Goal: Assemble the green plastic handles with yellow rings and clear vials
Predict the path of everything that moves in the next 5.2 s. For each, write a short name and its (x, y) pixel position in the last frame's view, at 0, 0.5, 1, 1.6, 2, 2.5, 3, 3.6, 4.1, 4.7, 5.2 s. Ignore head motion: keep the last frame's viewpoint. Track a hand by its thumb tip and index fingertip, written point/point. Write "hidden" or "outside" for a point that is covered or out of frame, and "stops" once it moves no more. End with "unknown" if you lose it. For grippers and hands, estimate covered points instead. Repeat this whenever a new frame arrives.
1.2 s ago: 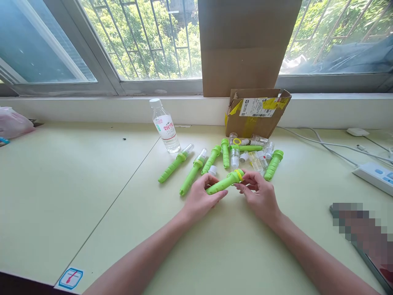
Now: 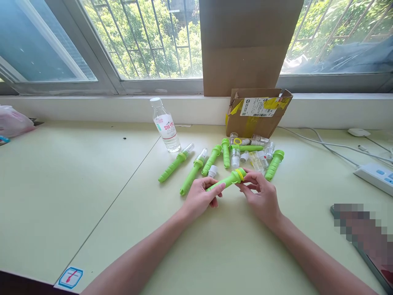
yellow ring: (241, 174) (240, 174) (239, 173) (238, 174) (236, 174) (235, 175) (237, 176) (236, 176) (235, 177) stops
left hand: (226, 184)/(222, 192) (230, 188)/(222, 191) (228, 185)/(222, 193) (225, 183)/(221, 201) (230, 188)/(221, 188) (228, 187)/(225, 194) (227, 185)/(225, 198) (231, 187)/(220, 191) (227, 185)/(225, 196) (232, 189)/(223, 192) (228, 185)/(226, 200)

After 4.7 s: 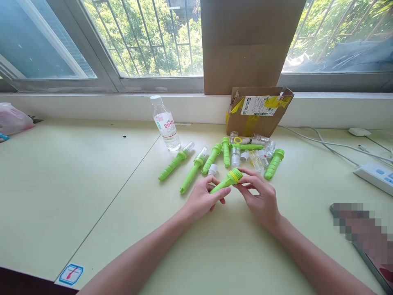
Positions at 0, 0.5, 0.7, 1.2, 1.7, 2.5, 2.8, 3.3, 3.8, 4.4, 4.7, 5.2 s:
left hand: (232, 188)/(223, 191) (228, 184)/(226, 199) (228, 184)/(227, 199) (227, 183)/(227, 198) (233, 190)/(222, 189) (230, 185)/(228, 191) (228, 184)/(227, 192) (234, 190)/(220, 190) (230, 185)/(228, 191) (232, 187)/(220, 190) (230, 184)/(225, 191) (234, 190)/(224, 190)

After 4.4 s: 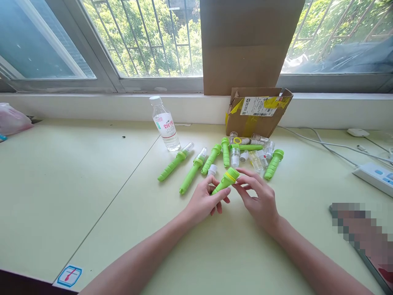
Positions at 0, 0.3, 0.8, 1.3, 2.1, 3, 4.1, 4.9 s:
green plastic handle: (224, 184) (223, 186) (224, 186) (226, 186) (222, 190) (221, 191) stops
left hand: (232, 188)/(220, 191) (229, 185)/(225, 192) (234, 191)/(224, 191) (230, 185)/(230, 193) (227, 181)/(228, 193) (225, 180)/(227, 196) (222, 178)/(230, 194) (223, 178)/(230, 193)

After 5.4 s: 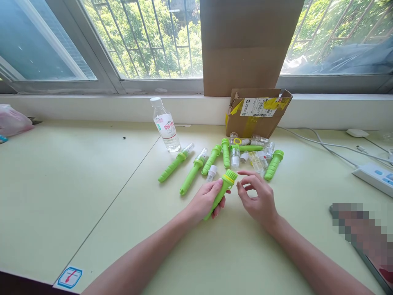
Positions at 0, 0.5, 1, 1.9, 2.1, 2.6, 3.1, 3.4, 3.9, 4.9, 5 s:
white plastic insert: (244, 157) (244, 157) (244, 157) (245, 155) (244, 155) (244, 158) (243, 160) (242, 160) (240, 161) (240, 186) (241, 185)
right hand: (241, 185)/(241, 189) (242, 180)/(241, 180) (245, 178)/(243, 173) (237, 175)/(238, 157) (238, 176)/(238, 161) (237, 174)/(236, 159) (238, 174)/(237, 164) (237, 175)/(236, 161) (238, 178)/(233, 166) (237, 183)/(231, 175) (239, 181)/(232, 170)

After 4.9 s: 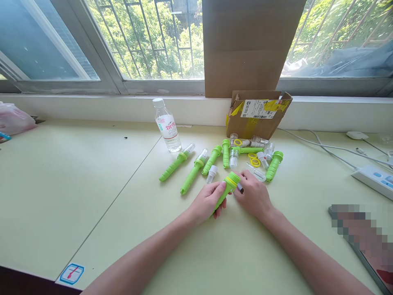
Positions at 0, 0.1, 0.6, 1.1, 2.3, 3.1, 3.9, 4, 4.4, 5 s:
green plastic handle: (224, 193) (224, 193) (225, 194) (226, 194) (229, 195) (219, 181) (221, 183) (223, 187) (225, 195) (217, 185)
yellow ring: (231, 181) (230, 181) (231, 183) (233, 186) (237, 192) (223, 176) (226, 178) (229, 182) (234, 192) (227, 186)
white plastic insert: (239, 187) (241, 186) (255, 169) (249, 176) (251, 181) (232, 160) (238, 164) (242, 171) (248, 187) (241, 188)
clear vial: (257, 173) (257, 173) hidden hidden hidden (250, 173) (275, 168) (277, 171) (253, 186) (242, 188)
left hand: (227, 182)/(230, 196) (227, 182)/(230, 196) (228, 183)/(229, 198) (231, 187)/(229, 201) (235, 197)/(226, 208) (226, 184)/(222, 191) (228, 187)/(222, 194) (230, 191)/(223, 197) (230, 200)/(227, 199) (215, 184)/(220, 180)
right hand: (237, 184)/(231, 175) (239, 182)/(232, 170) (254, 172)/(260, 159) (253, 170)/(256, 168) (243, 178)/(247, 180) (251, 174)/(251, 168) (293, 161)/(283, 163) (295, 163)/(284, 163) (252, 178)/(250, 180) (234, 195)/(236, 183)

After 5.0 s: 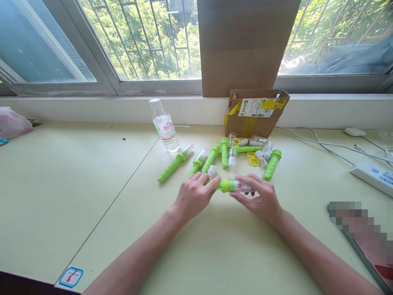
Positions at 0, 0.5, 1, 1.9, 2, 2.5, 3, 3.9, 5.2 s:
yellow ring: (226, 185) (229, 190) (230, 188) (231, 189) (232, 190) (232, 192) (233, 189) stops
clear vial: (241, 187) (240, 193) (241, 192) (241, 195) (241, 196) (240, 197) (242, 195) stops
left hand: (214, 184)/(219, 179) (215, 187)/(223, 182) (213, 189)/(226, 182) (213, 187)/(223, 182) (214, 187)/(223, 183) (216, 189)/(226, 188) (213, 186)/(222, 181) (215, 188)/(224, 186) (214, 187)/(221, 183)

